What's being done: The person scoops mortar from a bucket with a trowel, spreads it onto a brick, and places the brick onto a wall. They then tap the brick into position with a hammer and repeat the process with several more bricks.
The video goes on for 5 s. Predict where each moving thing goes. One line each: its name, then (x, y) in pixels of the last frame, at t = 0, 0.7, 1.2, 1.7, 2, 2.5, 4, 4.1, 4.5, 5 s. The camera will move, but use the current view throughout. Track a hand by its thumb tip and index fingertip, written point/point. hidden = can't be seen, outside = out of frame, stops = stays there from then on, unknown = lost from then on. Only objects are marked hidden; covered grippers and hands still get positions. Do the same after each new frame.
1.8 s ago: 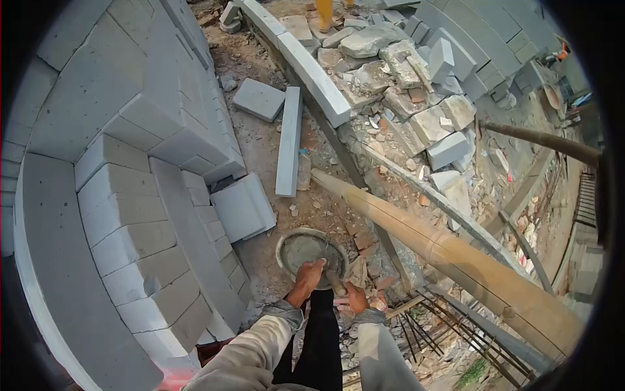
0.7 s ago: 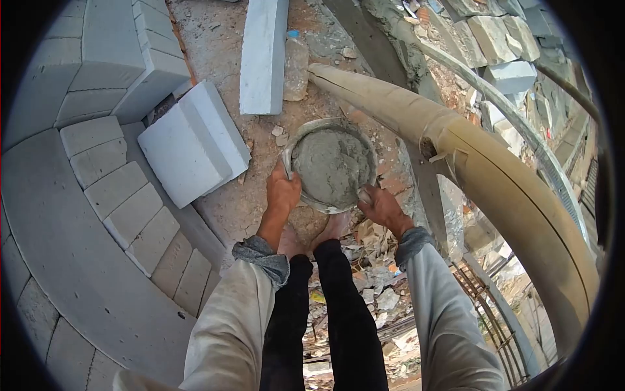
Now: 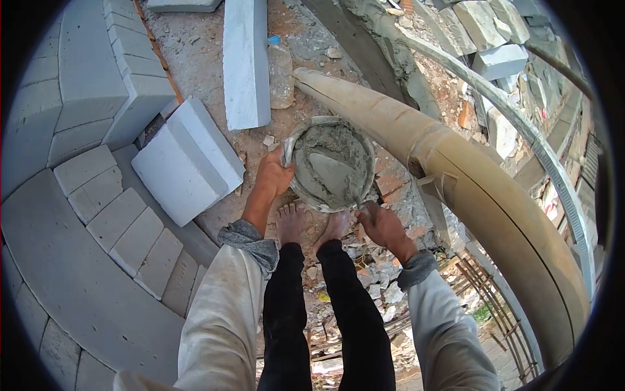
steel trowel with wooden handle: (338, 180) (363, 180) (375, 191) (365, 193) (350, 187) (356, 190) (306, 1) outside (307, 6) (319, 2)
left hand: (291, 164)/(289, 143) (289, 160)/(288, 143) (294, 167)/(288, 145) (300, 174)/(294, 150) (303, 175)/(296, 153) (305, 178)/(296, 154) (231, 247)/(229, 238) (230, 247)/(229, 238) (231, 242)/(231, 231) (227, 237)/(228, 228)
right hand: (363, 217)/(368, 206) (380, 211)/(383, 196) (399, 218)/(406, 215) (378, 217)/(381, 202) (375, 227)/(380, 214) (383, 214)/(388, 206) outside/(321, 9) outside/(348, 9) (324, 33)/(346, 31) (313, 30)/(329, 26)

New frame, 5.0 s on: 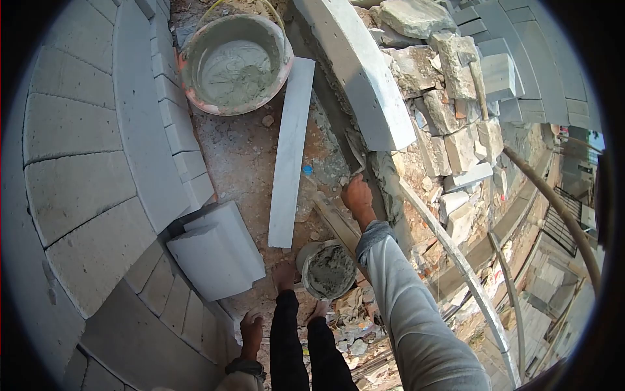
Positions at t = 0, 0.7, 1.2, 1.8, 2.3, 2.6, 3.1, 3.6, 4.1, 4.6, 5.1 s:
steel trowel with wooden handle: (355, 158) (367, 160) (368, 184) (358, 187) (341, 173) (337, 176) (330, 184) (332, 173) (372, 214) (370, 193) (377, 191)
left hand: (260, 318)/(258, 310) (266, 316)/(264, 307) (269, 317)/(266, 308) (266, 317)/(264, 308) (259, 310)/(257, 303) (259, 314)/(257, 307) (262, 311)/(260, 304) (264, 308)/(263, 302) (270, 306)/(267, 298) (267, 310)/(264, 302) (263, 309)/(261, 300)
right hand: (346, 186)/(356, 182) (351, 190)/(364, 187) (372, 229)/(383, 218) (363, 218)/(374, 215) (349, 193)/(358, 190) (348, 194)/(354, 187) (334, 196)/(339, 189) (342, 197)/(349, 188) (378, 222)/(378, 224) (381, 225)/(391, 220) (373, 205)/(382, 205)

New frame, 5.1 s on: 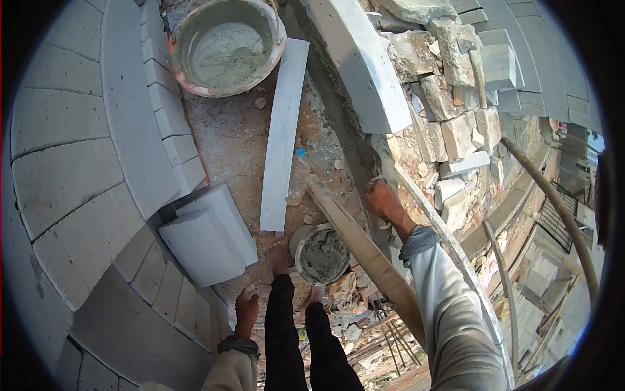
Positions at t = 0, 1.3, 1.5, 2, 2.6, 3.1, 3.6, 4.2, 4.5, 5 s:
steel trowel with wooden handle: (371, 174) (367, 152) (370, 159) (365, 149) (373, 168) (383, 203) (352, 278) (334, 262) (364, 261) (340, 270)
small grey mortar bucket: (320, 254) (320, 254) (320, 254) (320, 254) (320, 254) (320, 254) (320, 254) (326, 254) (330, 258) (332, 260)
left hand: (256, 294)/(253, 285) (251, 293)/(248, 285) (249, 294)/(244, 285) (248, 294)/(246, 287) (252, 293)/(248, 283) (258, 291)/(254, 281) (292, 270)/(287, 261) (315, 243)/(314, 237) (324, 247)/(324, 240) (327, 248)/(327, 245)
right hand: (366, 188)/(376, 189) (349, 168)/(363, 166) (346, 176)/(360, 175) (343, 164)/(357, 165) (348, 188)/(362, 187) (355, 219)/(368, 215) (348, 311)/(356, 305) (351, 287)/(354, 281) (370, 282)/(374, 280) (352, 283)/(352, 284)

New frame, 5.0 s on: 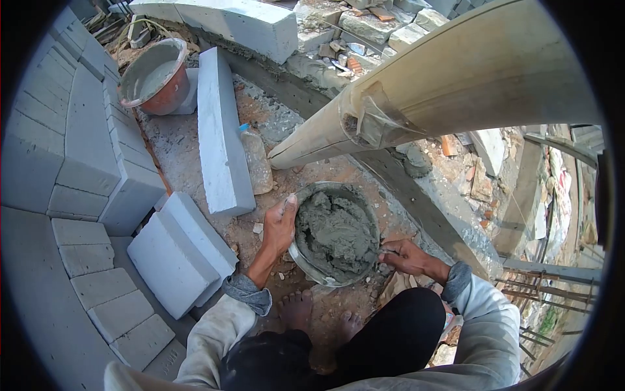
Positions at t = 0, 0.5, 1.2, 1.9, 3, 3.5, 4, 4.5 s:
steel trowel with wooden handle: (352, 244) (415, 218) (482, 226) (476, 220) (425, 214) (444, 231) (409, 252) (384, 249)
small grey mortar bucket: (333, 234) (327, 232) (329, 231) (329, 232) (330, 232) (330, 232) (344, 242) (360, 252)
left hand: (294, 198)/(303, 203) (279, 196)/(287, 196) (280, 197)/(291, 200) (280, 195)/(292, 201) (281, 197)/(293, 199) (281, 198)/(291, 199) (308, 205)/(318, 201) (338, 217)/(346, 213)
right hand: (380, 256)/(385, 262) (445, 256)/(439, 253) (482, 269)/(491, 254) (495, 245)/(495, 247) (417, 258)/(428, 246) (433, 265)/(441, 258) (425, 291)/(433, 275) (399, 274)/(403, 265)

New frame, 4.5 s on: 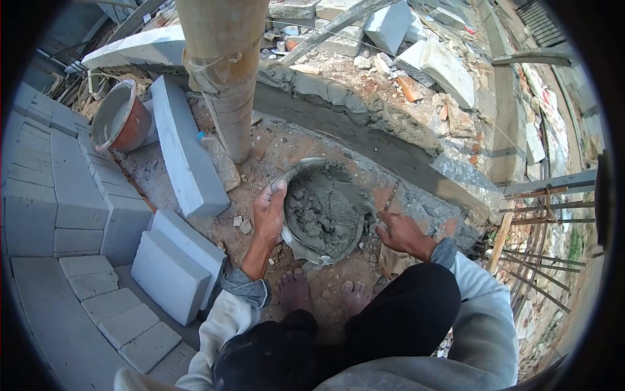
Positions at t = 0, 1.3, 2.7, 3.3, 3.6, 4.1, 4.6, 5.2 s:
steel trowel with wooden handle: (355, 205) (319, 228) (330, 217) (458, 169) (463, 157) (456, 142) (465, 162) (397, 174)
small grey mortar bucket: (323, 212) (314, 214) (321, 211) (301, 205) stops
left hand: (282, 181)/(294, 177) (277, 197)/(286, 191) (285, 194)/(294, 191) (242, 184)/(254, 179) stops
right hand: (378, 227)/(381, 217) (348, 251)/(352, 258) (358, 236)/(361, 234) (481, 214)/(477, 204) (471, 202)/(477, 186) (469, 175)/(472, 168) (489, 186)/(490, 192) (402, 221)/(411, 213)

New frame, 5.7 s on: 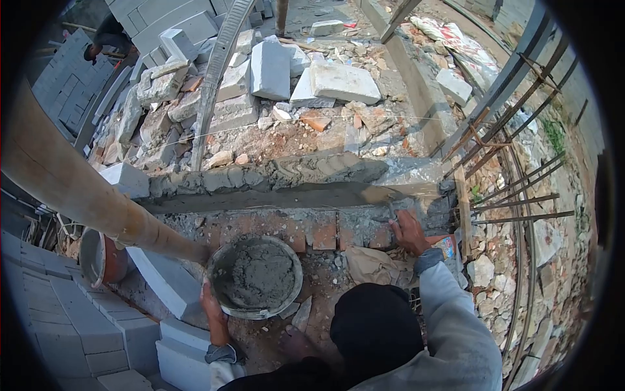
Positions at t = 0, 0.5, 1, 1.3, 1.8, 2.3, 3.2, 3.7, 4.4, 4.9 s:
steel trowel with wooden handle: (383, 195) (321, 230) (268, 237) (297, 242) (304, 224) (272, 268) (67, 241) (73, 246) (88, 256) (71, 255)
long pale grey concrete block: (169, 284) (169, 284) (169, 284) (169, 284) (169, 284) (150, 259) (66, 282) (67, 284) (74, 297) (90, 313)
left hand: (205, 280)/(213, 273) (210, 277)/(217, 270) (208, 277)/(218, 273) (202, 277)/(212, 273) (180, 288)/(182, 293) (183, 294)/(164, 309) (37, 266)/(32, 274) (47, 290)/(48, 306) (61, 318)/(58, 328) (81, 348)/(80, 360)
right hand: (391, 223)/(396, 213) (348, 262)/(351, 248) (304, 265)/(299, 250) (324, 266)/(328, 254) (330, 261)/(338, 248) (303, 324)/(321, 305) (59, 276)/(70, 271) (76, 233)/(78, 230) (89, 246)/(94, 242) (71, 241)/(74, 238)

